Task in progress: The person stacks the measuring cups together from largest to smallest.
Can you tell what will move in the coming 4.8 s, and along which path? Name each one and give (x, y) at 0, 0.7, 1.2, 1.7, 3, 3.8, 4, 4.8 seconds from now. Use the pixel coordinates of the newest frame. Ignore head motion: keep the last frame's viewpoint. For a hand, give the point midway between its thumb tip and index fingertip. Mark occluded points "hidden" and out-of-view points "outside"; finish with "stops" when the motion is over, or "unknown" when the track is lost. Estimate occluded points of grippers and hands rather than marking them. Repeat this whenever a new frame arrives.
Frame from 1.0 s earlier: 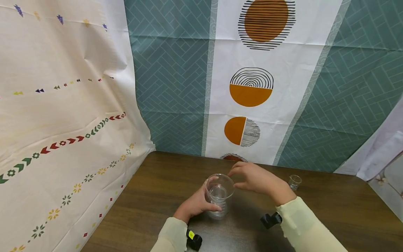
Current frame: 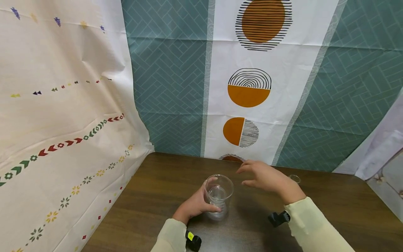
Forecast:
right hand: (238, 180) (244, 177) (249, 177) (253, 177) (261, 177) (266, 176) (268, 177) (272, 177)

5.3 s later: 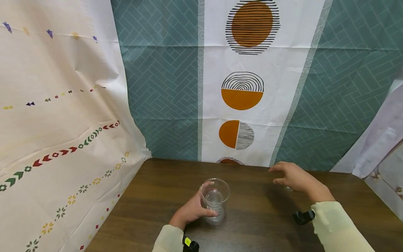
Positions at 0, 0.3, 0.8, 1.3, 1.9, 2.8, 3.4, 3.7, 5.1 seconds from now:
right hand: (269, 177) (271, 178) (273, 179) (277, 180) (279, 181) (284, 181) (285, 181) (286, 181) (288, 182)

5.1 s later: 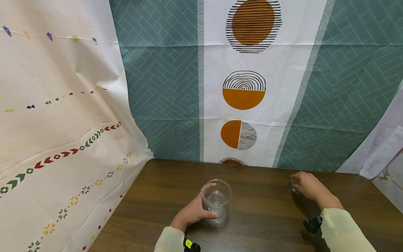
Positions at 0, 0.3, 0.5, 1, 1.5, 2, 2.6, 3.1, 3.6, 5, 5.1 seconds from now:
smallest clear measuring cup: (294, 186) (294, 186) (294, 186) (291, 184) (288, 182) (284, 182) (280, 180) (276, 180) (274, 181) (268, 182) (267, 182)
right hand: (292, 183) (291, 183) (291, 182) (288, 181) (284, 179) (280, 179) (276, 177) (273, 178) (270, 179) (264, 180) (263, 180)

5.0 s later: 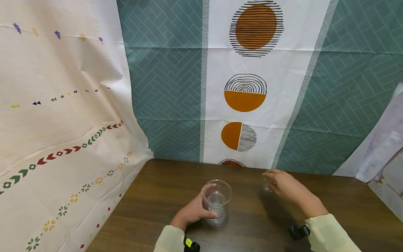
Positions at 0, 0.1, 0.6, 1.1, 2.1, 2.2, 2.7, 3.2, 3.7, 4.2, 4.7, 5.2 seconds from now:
smallest clear measuring cup: (268, 183) (267, 183) (264, 183) (263, 183) (260, 184) (260, 184) (256, 184) (255, 184) (253, 185) (251, 185) (248, 185) (247, 185)
right hand: (263, 181) (263, 181) (261, 181) (259, 181) (256, 182) (255, 182) (253, 183) (251, 183) (249, 183) (247, 183) (245, 184) (243, 183)

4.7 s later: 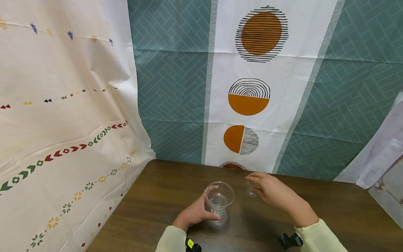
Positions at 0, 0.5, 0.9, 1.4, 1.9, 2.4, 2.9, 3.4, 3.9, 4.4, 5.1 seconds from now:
smallest clear measuring cup: (251, 188) (250, 187) (247, 186) (245, 186) (242, 186) (238, 187) (233, 187) (230, 187) (225, 190) (221, 193) (218, 196)
right hand: (248, 186) (246, 185) (243, 185) (242, 185) (238, 185) (233, 186) (229, 186) (226, 186) (221, 189) (216, 192) (212, 196)

